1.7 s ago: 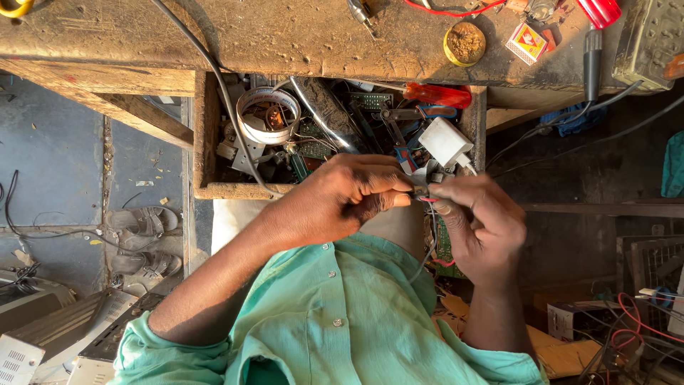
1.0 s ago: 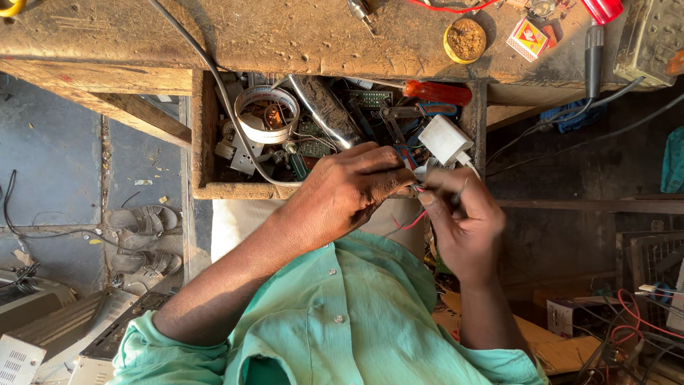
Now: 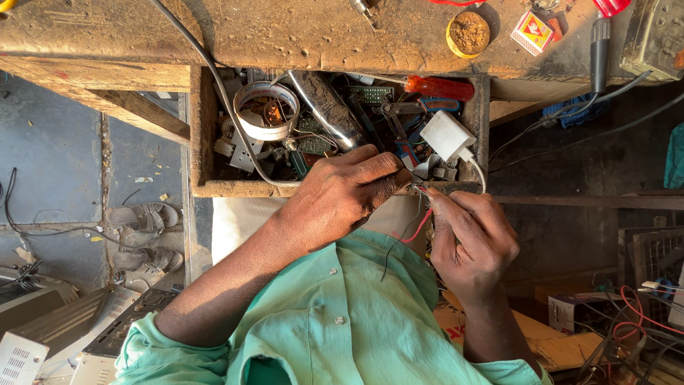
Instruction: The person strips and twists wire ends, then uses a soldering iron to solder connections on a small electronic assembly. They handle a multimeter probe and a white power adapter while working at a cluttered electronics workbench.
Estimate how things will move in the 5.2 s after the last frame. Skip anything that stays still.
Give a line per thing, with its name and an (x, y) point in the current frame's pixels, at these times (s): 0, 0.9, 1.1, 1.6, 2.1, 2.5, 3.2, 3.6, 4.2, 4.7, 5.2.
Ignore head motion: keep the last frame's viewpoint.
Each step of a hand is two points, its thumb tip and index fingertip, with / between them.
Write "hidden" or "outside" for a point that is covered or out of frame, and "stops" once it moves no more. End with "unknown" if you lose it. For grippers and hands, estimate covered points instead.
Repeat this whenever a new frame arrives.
grey cable with red and black wires: (418, 188) (417, 205) (415, 203) (411, 205) (410, 189) (410, 211) (405, 186) (442, 191) (456, 200) (445, 205) (433, 198)
left hand: (389, 198)/(409, 177) (397, 209)/(413, 190) (402, 207)/(415, 187) (399, 208)/(414, 190) (396, 195)/(407, 175) (431, 203)/(428, 145) (426, 254)/(419, 123) (450, 255)/(432, 140) (449, 261)/(445, 153) (411, 267)/(426, 172) (400, 248)/(392, 201)
right hand: (437, 203)/(436, 190) (433, 216)/(431, 206) (430, 212)/(428, 203) (419, 209)/(421, 205) (421, 195)/(423, 188) (429, 179)/(426, 180) (432, 144)/(437, 159) (454, 135)/(453, 151) (487, 136)/(462, 153) (458, 151)/(448, 178) (478, 138)/(470, 168)

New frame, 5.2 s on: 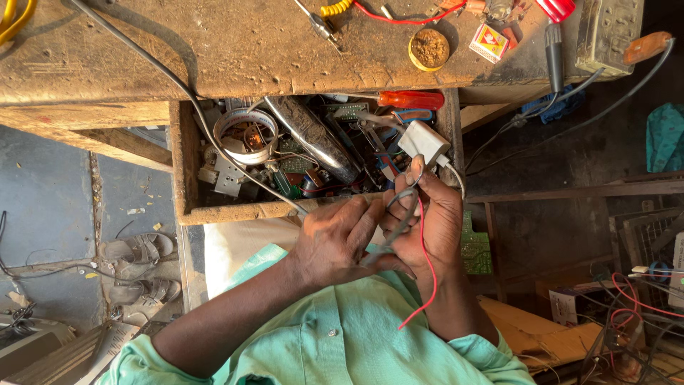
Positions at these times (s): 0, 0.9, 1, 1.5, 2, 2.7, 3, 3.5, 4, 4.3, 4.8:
grey cable with red and black wires: (410, 209) (383, 196) (385, 195) (384, 208) (372, 183) (377, 175) (390, 180) (367, 171) (304, 166) (290, 175) (252, 89)
left hand: (384, 259)/(371, 214) (374, 217)/(382, 197) (374, 219)/(382, 200) (377, 196)/(392, 202) (359, 138)/(367, 144) (358, 129)/(369, 141) (386, 169)/(380, 132) (362, 161)/(364, 162) (301, 152)/(290, 144) (278, 169)/(272, 162) (254, 89)/(247, 53)
right hand: (446, 149)/(442, 178) (412, 194)/(414, 165) (400, 190)/(399, 166) (401, 191)/(401, 186) (391, 215)/(394, 211) (426, 215)/(420, 203) (424, 206)/(420, 194) (422, 208)/(422, 196) (429, 190)/(425, 166) (407, 134)/(408, 110) (383, 165)/(385, 130)

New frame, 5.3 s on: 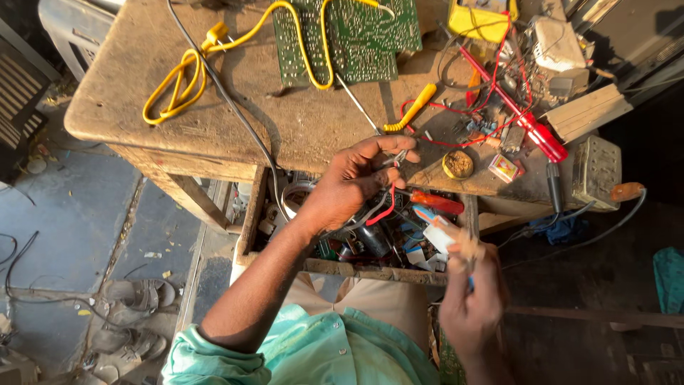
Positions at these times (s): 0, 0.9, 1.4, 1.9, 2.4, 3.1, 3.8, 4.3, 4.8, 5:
grey cable with red and black wires: (374, 203) (412, 213) (406, 226) (403, 225) (400, 224) (403, 226) (401, 232) (400, 232) (393, 227) (393, 225)
blue-handled wire cutter: (454, 237) (463, 211) (451, 220) (449, 223) (449, 228) (456, 227) (454, 240) (457, 245) (464, 258) (450, 264)
left hand: (398, 179)/(413, 146) (443, 206)/(474, 186) (437, 219)/(465, 201) (434, 220)/(464, 205) (431, 222)/(462, 205) (433, 222)/(462, 202) (435, 233)/(466, 214) (434, 234)/(465, 214) (428, 226)/(459, 189) (430, 217)/(456, 181)
right hand: (453, 256)/(454, 245) (462, 233)/(477, 210) (452, 237)/(463, 213) (449, 236)/(457, 216) (444, 238)/(449, 227) (468, 255)/(470, 231) (448, 246)/(456, 226) (446, 244)/(452, 232) (453, 267)/(442, 262) (441, 265)/(442, 255)

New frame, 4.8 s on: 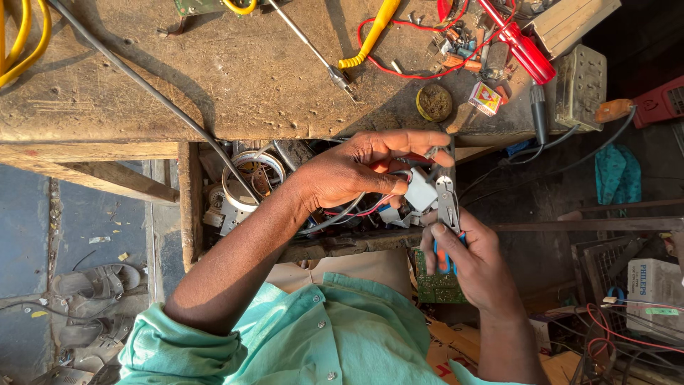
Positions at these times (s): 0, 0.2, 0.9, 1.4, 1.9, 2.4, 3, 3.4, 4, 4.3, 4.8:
grey cable with red and black wires: (361, 200) (362, 197) (370, 194) (359, 203) (402, 166) (395, 156) (368, 40) (374, 33) (356, 107) (359, 135) (359, 145)
blue-handled wire cutter: (448, 219) (430, 224) (386, 208) stops
yellow plastic soldering iron handle: (374, 32) (374, 32) (374, 32) (374, 32) (374, 32) (374, 32) (374, 32) (371, 8) (403, 93) (409, 146) (402, 158)
left hand: (406, 195)/(443, 140) (408, 182)/(439, 129) (403, 184)/(432, 139) (403, 171)/(413, 153) (399, 162)/(402, 141) (376, 166)/(394, 150) (351, 61)/(350, 42) (336, 39)/(340, 38) (351, 120)/(366, 110) (351, 158)/(365, 136) (350, 165)/(361, 146)
right hand: (434, 230)/(421, 224) (419, 226)/(419, 213) (447, 187)/(443, 176) (442, 216)/(457, 177) (431, 204)/(429, 180) (502, 151)/(504, 143) (465, 22)/(469, 9) (451, 4)/outside (469, 92)/(464, 78) (472, 124)/(472, 117) (469, 171)/(462, 162)

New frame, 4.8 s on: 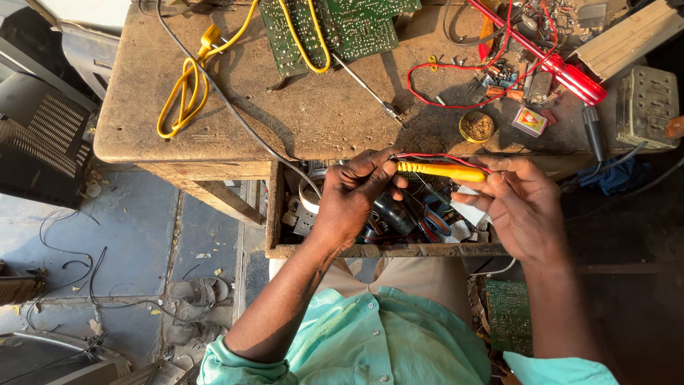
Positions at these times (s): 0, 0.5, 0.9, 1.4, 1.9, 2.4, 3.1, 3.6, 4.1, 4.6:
grey cable with red and black wires: (401, 156) (405, 162) (418, 177) (420, 175) (415, 173) (408, 172) (394, 175) (439, 202) (441, 200) (447, 210)
yellow plastic soldering iron handle: (441, 170) (451, 175) (456, 180) (453, 182) (447, 182) (451, 188) (449, 215) (449, 181) (427, 162) (417, 160)
left hand: (391, 169)/(402, 157) (396, 176)/(403, 163) (411, 195)/(409, 172) (404, 191)/(404, 175) (399, 188)/(401, 170) (397, 189)/(394, 171) (367, 169)/(436, 199) (448, 206)/(450, 209) (443, 191)/(432, 175) (431, 184)/(418, 173)
right hand: (500, 177)/(493, 170) (509, 173)/(506, 171) (512, 171)/(512, 163) (514, 181)/(507, 166) (515, 189)/(503, 171) (505, 200)/(502, 172) (501, 201)/(494, 188) (489, 159)/(489, 138) (441, 228)/(449, 196) (453, 230)/(453, 206)

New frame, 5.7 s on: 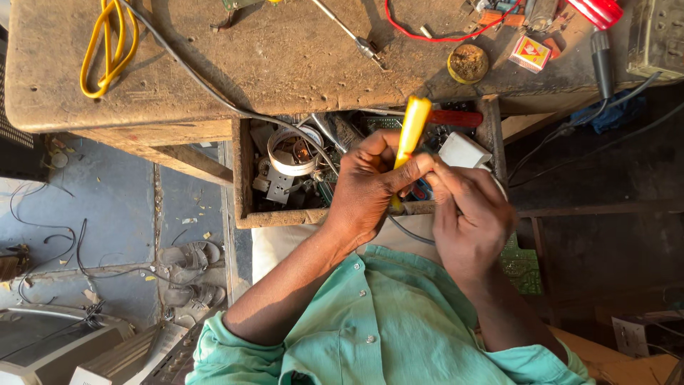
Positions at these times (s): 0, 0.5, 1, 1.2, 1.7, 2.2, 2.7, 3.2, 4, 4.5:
grey cable with red and black wires: (411, 233) (406, 258) (410, 256) (411, 257) (414, 257) (413, 261) (411, 264) (410, 267) (408, 265) (404, 269)
yellow plastic soldering iron handle: (407, 144) (370, 129) (383, 131) (386, 141) (412, 173) (409, 182) (388, 151) (379, 149) (378, 156) (379, 159)
left hand: (422, 157)/(419, 147) (361, 114)/(380, 101) (387, 133)/(400, 118) (402, 147)/(410, 135) (438, 193)/(438, 181) (439, 195)/(435, 183) (414, 164)/(428, 156) (417, 176)/(413, 146) (414, 180)/(410, 158) (415, 181)/(412, 153)
right hand: (435, 176)/(439, 159) (436, 205)/(436, 188) (448, 200)/(444, 188) (449, 200)/(450, 187) (447, 202)/(451, 189) (446, 207)/(450, 195) (455, 204)/(454, 195) (455, 204)/(452, 197) (450, 205)/(449, 198) (446, 206)/(442, 201)

